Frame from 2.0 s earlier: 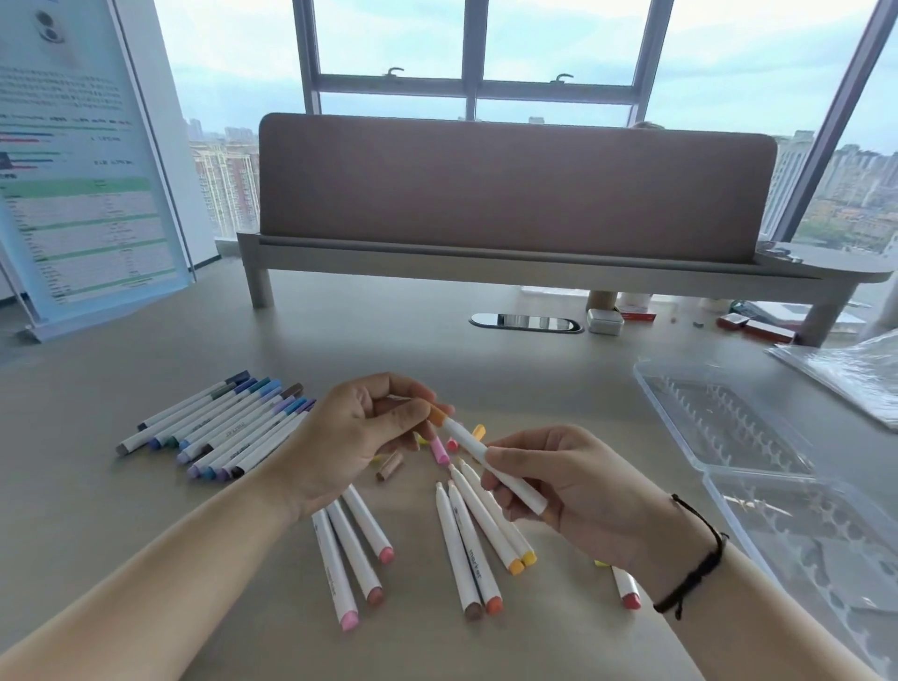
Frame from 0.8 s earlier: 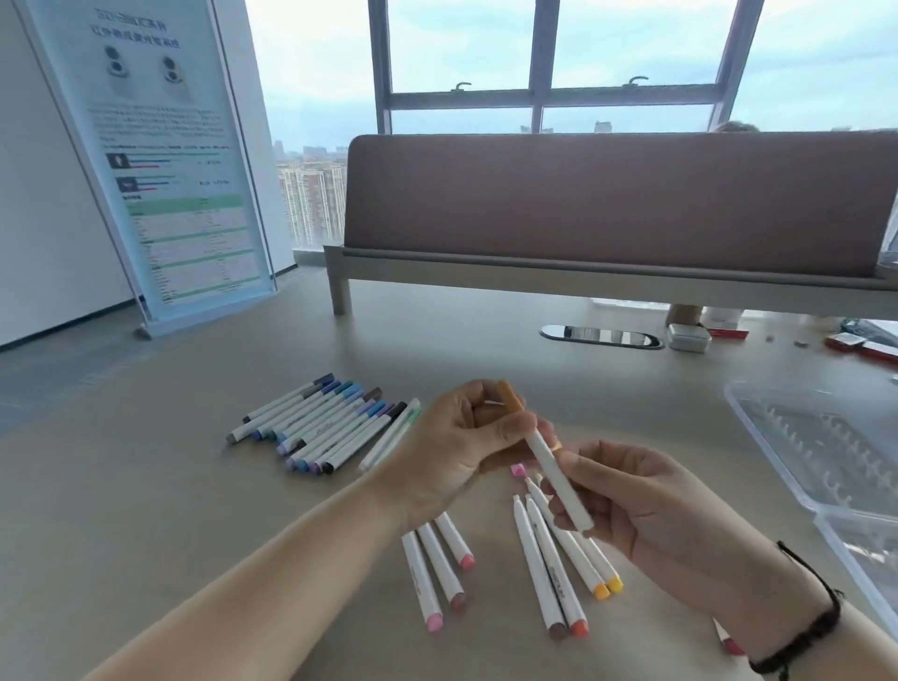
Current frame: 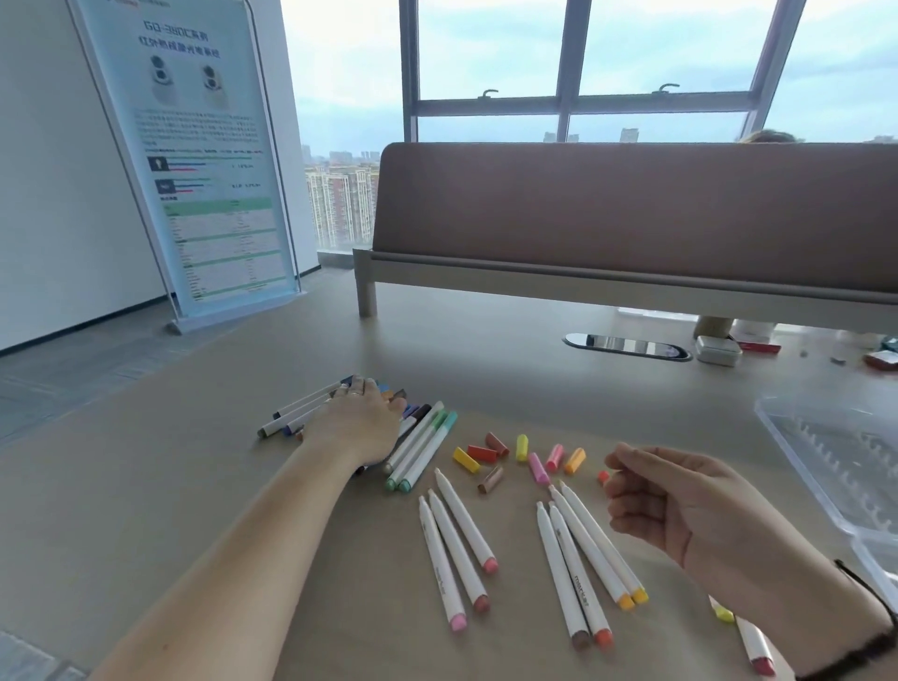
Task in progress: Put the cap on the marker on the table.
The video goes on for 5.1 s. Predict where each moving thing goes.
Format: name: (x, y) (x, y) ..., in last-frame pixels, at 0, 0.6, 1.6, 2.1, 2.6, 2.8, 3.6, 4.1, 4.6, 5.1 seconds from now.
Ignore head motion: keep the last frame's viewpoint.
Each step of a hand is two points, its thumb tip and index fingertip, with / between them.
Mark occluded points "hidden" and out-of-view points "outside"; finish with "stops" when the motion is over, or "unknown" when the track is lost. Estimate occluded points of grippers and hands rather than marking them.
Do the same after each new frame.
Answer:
white marker with lemon-yellow end: (717, 604) (717, 604) (671, 553) (650, 515) (640, 500) (640, 500) (627, 470) (638, 451) (636, 451) (546, 412)
lemon-yellow cap: (522, 448) (522, 448) (522, 448) (522, 448) (519, 454) (518, 457) (537, 434) (553, 442) (554, 440) (492, 361)
left hand: (391, 397)/(362, 379) (467, 412)/(459, 387) (510, 439)/(515, 451) (514, 447)/(533, 423) (524, 451)/(541, 438) (526, 454)/(532, 423) (545, 442)/(545, 414) (555, 455)/(568, 439) (556, 452)/(567, 437) (499, 371)/(515, 372)
right hand: (615, 459)/(595, 468) (618, 452)/(610, 466) (651, 520)/(688, 536) (632, 480)/(649, 518) (621, 467)/(615, 495) (622, 465)/(613, 491) (612, 471)/(603, 466) (632, 461)/(620, 450) (628, 462)/(618, 446) (612, 466)/(597, 456)

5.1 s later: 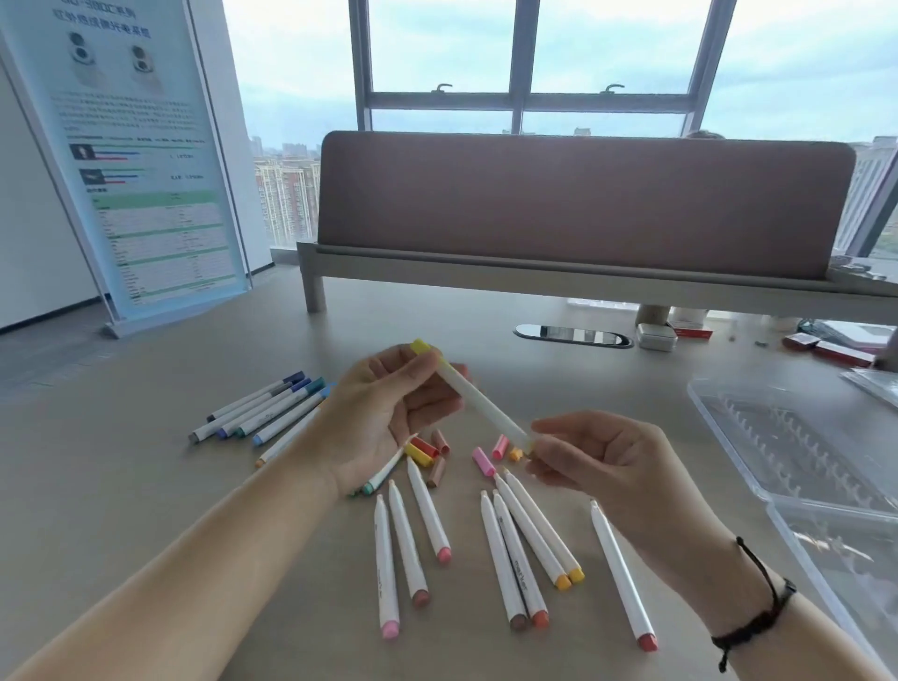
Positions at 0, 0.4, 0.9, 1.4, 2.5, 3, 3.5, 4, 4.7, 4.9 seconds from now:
white marker with lemon-yellow end: (477, 399) (322, 387) hidden hidden hidden (294, 433) stops
lemon-yellow cap: (424, 350) (347, 369) hidden hidden hidden hidden (337, 401) stops
white marker with pink end: (386, 566) (386, 566) (386, 566) (386, 566) (386, 567) (455, 521) (554, 436) (566, 436) (549, 447) (543, 447)
pink cap: (484, 462) (484, 462) (484, 462) (484, 462) (484, 462) (485, 465) (487, 468) (483, 467) (460, 417) (457, 404)
left hand: (434, 361)/(449, 360) (346, 369)/(344, 389) (397, 408)/(395, 396) (386, 413)/(379, 385) (414, 401)/(419, 392) (421, 403)/(430, 394) (484, 459)/(496, 451) (497, 431)/(520, 427) (469, 428)/(464, 412) (461, 416)/(463, 398)
right hand: (541, 449)/(531, 440) (546, 442)/(543, 458) (554, 440)/(551, 451) (551, 441)/(548, 456) (378, 536)/(416, 550) (443, 507)/(479, 532) (553, 435)/(545, 446) (562, 434)/(559, 440) (545, 451)/(538, 455) (539, 455)/(534, 459)

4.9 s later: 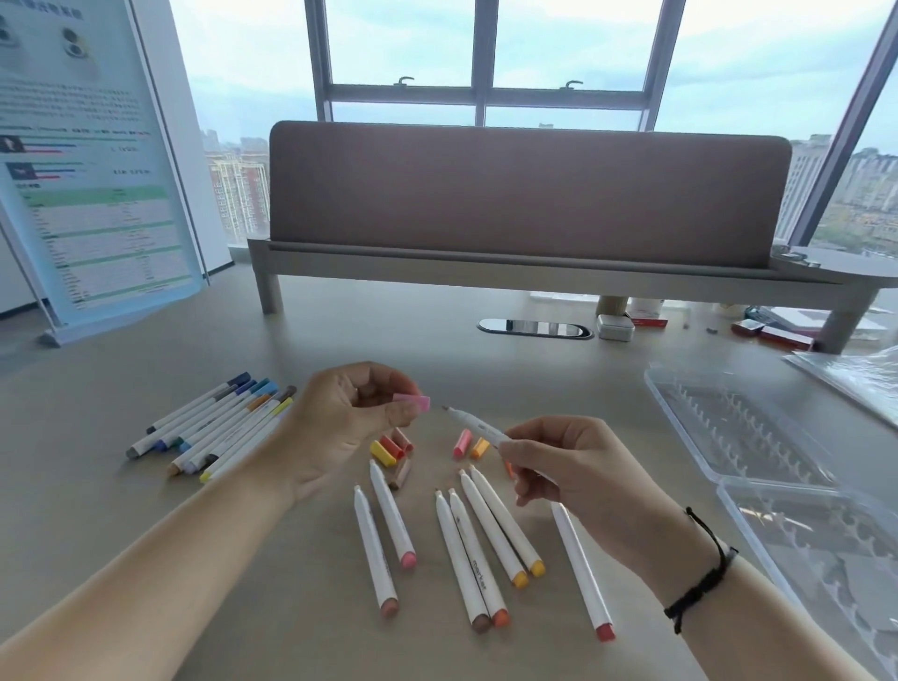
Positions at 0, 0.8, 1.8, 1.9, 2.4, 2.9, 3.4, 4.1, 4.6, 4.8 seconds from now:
white marker with pink end: (502, 442) (507, 433) (342, 390) (308, 379) hidden hidden hidden hidden (300, 439) (300, 439)
pink cap: (413, 403) (440, 428) (343, 327) (331, 343) (326, 401) hidden hidden hidden (330, 401) (330, 401)
white marker with coral end: (393, 514) (393, 514) (393, 514) (393, 514) (393, 514) (393, 514) (393, 514) (383, 500) (527, 422) (537, 419)
left hand: (417, 416)/(419, 397) (443, 438)/(453, 420) (349, 331)/(361, 347) (335, 337)/(338, 366) (340, 399)/(344, 369) (351, 425)/(354, 384) (367, 434)/(372, 396) (372, 399)/(390, 385) (423, 417)/(432, 403) (474, 433)/(465, 416)
right hand: (498, 451)/(493, 456) (509, 446)/(510, 438) (527, 414)/(517, 406) (525, 414)/(516, 410) (529, 414)/(516, 410) (527, 414)/(519, 416) (519, 423)/(516, 431) (389, 509)/(418, 517) (524, 432)/(521, 444) (532, 426)/(530, 439)

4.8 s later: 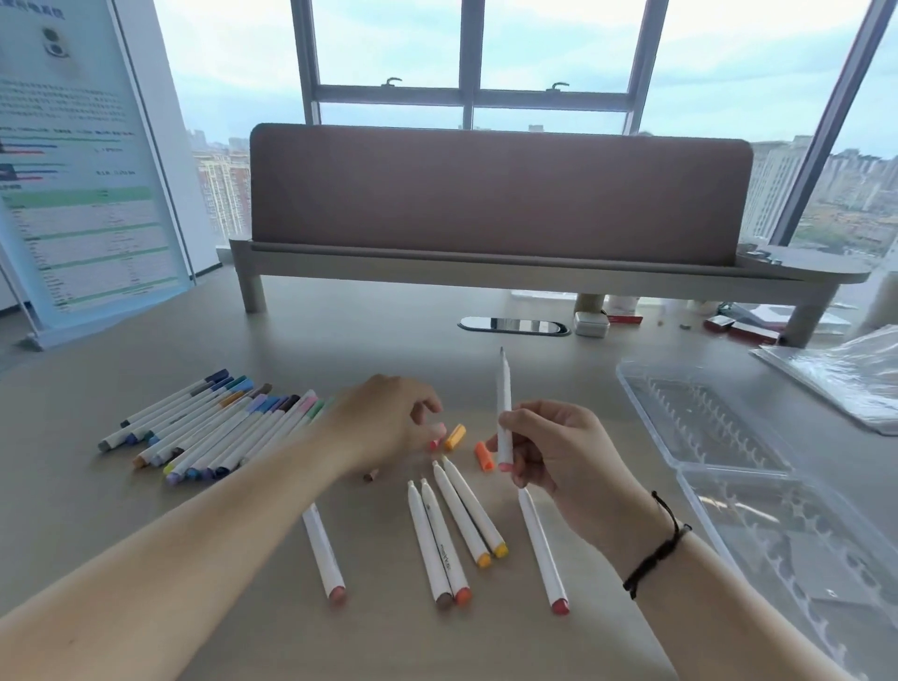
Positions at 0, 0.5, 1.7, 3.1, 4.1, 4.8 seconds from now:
white marker with coral end: (505, 410) (492, 419) (481, 408) (307, 382) hidden (266, 437)
coral cap: (435, 440) (423, 426) (408, 402) (300, 324) (302, 404) (301, 402)
left hand: (447, 426)/(439, 410) (419, 405)/(431, 386) (410, 410)/(411, 387) (303, 338)/(270, 315) (313, 406)/(288, 386) (385, 423)/(392, 426)
right hand: (500, 417)/(497, 429) (488, 429)/(484, 428) (493, 417)/(488, 411) (494, 413)/(489, 421) (494, 420)/(489, 432) (479, 434)/(478, 445)

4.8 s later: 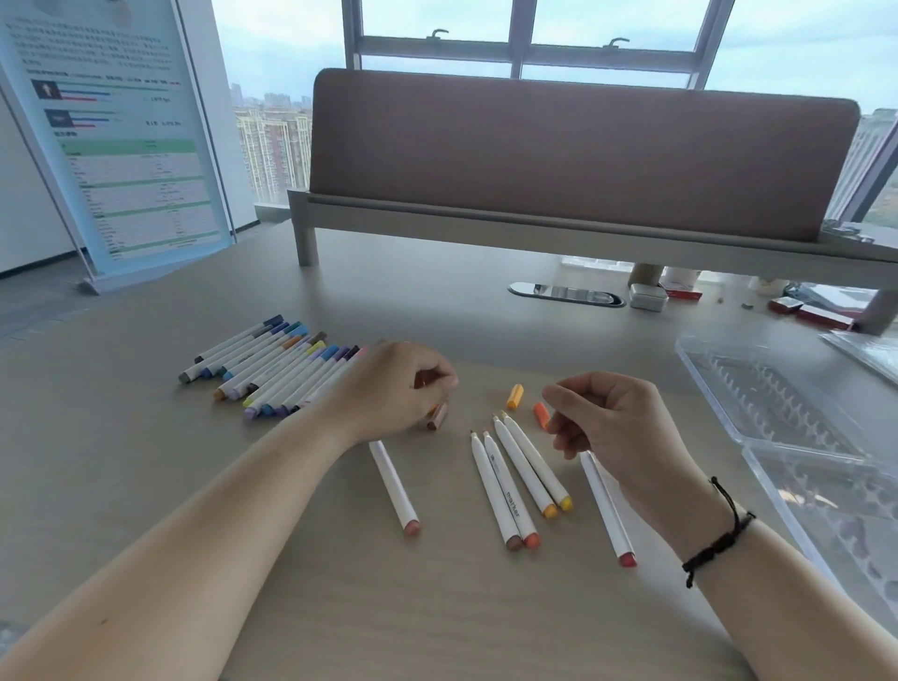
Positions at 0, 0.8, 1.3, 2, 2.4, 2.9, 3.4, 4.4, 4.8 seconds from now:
white marker with reddish-brown end: (394, 484) (394, 458) (553, 408) (554, 409) (556, 408) (557, 407) (559, 403) (565, 378) (565, 384)
reddish-brown cap: (438, 386) (438, 386) (449, 402) (465, 425) (473, 431) (455, 413) (478, 372) (500, 375) (503, 383)
brown cap: (438, 416) (438, 416) (438, 416) (438, 416) (438, 416) (441, 455) (426, 474) stops
left hand: (451, 375)/(456, 379) (412, 328)/(419, 326) (447, 380)/(452, 362) (466, 407)/(476, 399) (476, 425)/(479, 412) (459, 414)/(455, 398) (470, 382)/(477, 354) (494, 391)/(498, 369) (497, 394)/(495, 378)
right hand: (547, 391)/(546, 402) (397, 453)/(430, 465) (546, 397)/(538, 415) (549, 402)/(537, 404) (551, 400)/(540, 402) (552, 400)/(538, 403) (555, 399)/(551, 402) (572, 387)/(572, 379) (569, 389)/(573, 384)

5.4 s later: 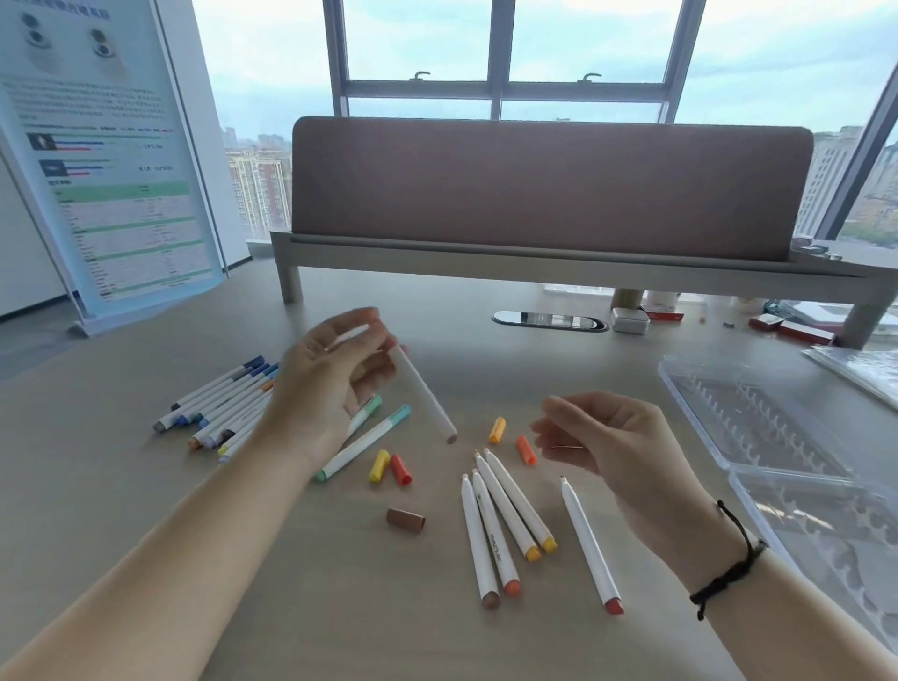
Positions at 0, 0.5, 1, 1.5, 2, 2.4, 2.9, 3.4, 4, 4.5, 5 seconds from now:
white marker with reddish-brown end: (422, 389) hidden hidden hidden hidden hidden hidden (318, 429) stops
reddish-brown cap: (391, 344) hidden hidden hidden hidden hidden hidden (362, 389) hidden hidden hidden
white marker with amber end: (507, 506) (507, 506) (507, 506) (507, 506) (507, 506) (509, 505) (554, 427) (559, 420) (536, 416) (533, 422) (540, 425)
amber cap: (497, 430) (497, 430) (497, 430) (497, 430) (497, 430) (497, 430) (497, 430) (498, 421) (446, 398) (464, 415) (471, 422)
left hand: (383, 330)/(381, 313) (367, 394)/(374, 377) (384, 417)/(401, 401) (397, 405)/(402, 408) (420, 422)/(417, 432) (410, 412)/(411, 426) (447, 404)/(450, 407) (499, 419)/(479, 429) (442, 411)/(451, 397) (461, 426)/(467, 414) (472, 432)/(474, 428)
right hand: (544, 404)/(540, 414) (552, 412)/(548, 431) (552, 412)/(548, 429) (555, 426)/(566, 454) (497, 493)/(518, 500) (497, 497)/(526, 512) (549, 424)/(562, 458) (553, 424)/(555, 425) (546, 431)/(544, 425) stops

